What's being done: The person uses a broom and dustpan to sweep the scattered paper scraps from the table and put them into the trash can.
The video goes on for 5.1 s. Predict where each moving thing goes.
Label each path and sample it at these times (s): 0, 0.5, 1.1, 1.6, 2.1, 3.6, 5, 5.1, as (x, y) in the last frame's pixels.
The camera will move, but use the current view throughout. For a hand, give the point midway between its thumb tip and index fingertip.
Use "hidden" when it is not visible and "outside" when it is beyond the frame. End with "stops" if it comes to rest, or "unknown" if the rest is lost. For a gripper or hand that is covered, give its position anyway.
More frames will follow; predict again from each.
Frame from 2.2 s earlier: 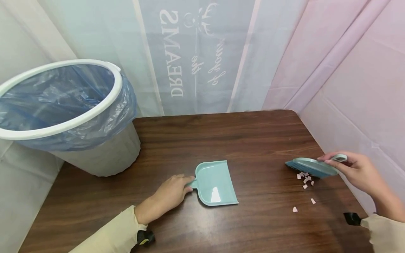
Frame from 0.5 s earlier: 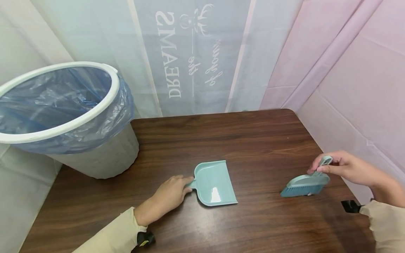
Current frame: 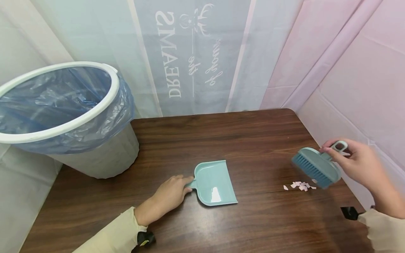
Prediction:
small teal hand brush: (318, 164) (326, 173) (304, 180) (283, 176) (271, 174) (254, 170) (248, 177) (246, 176)
pile of pink paper scraps: (301, 186) (301, 186) (293, 186) (275, 185) (261, 185) (247, 184) (243, 184) (241, 184)
right hand: (330, 151) (325, 159) (303, 166) (284, 164) (275, 160) (265, 167) (247, 165) (246, 163)

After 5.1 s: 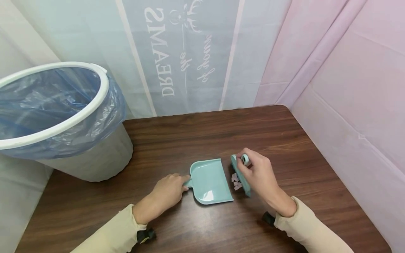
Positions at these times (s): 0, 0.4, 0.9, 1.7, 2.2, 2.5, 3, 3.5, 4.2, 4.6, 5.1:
small teal hand brush: (241, 174) (232, 173) (223, 169) (238, 167) (236, 168) (230, 169) (221, 168) (225, 165) (224, 165) (222, 167) (226, 165)
pile of pink paper scraps: (237, 181) (226, 181) (217, 184) (215, 182) (212, 178) stops
right hand: (241, 161) (234, 159) (230, 157) (240, 152) (236, 153) (228, 155) (224, 153) (232, 148) (229, 151) (227, 153) (230, 151)

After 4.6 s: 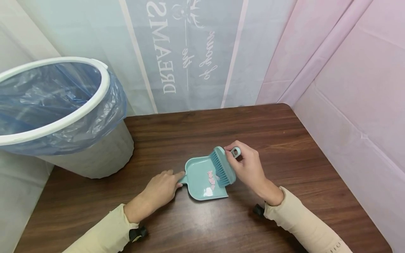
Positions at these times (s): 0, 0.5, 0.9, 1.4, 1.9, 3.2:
mint green dustpan: (204, 179) (204, 178) (204, 178) (204, 179) (204, 178) (190, 161)
small teal hand brush: (224, 165) (228, 163) (223, 165) (225, 162) (252, 164) (273, 164)
pile of pink paper scraps: (212, 180) (212, 180) (212, 180) (212, 180) (212, 180) (197, 162)
left hand: (185, 181) (185, 181) (185, 181) (185, 181) (184, 181) (169, 166)
right hand: (229, 151) (232, 149) (230, 150) (234, 146) (261, 145) (286, 145)

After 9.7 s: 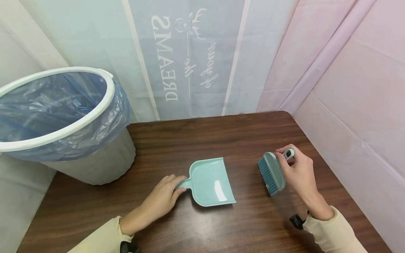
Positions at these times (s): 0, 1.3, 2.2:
mint green dustpan: (210, 183) (218, 176) hidden
small teal hand brush: (273, 171) (266, 165) hidden
left hand: (188, 187) (201, 178) unknown
right hand: (282, 153) (270, 156) unknown

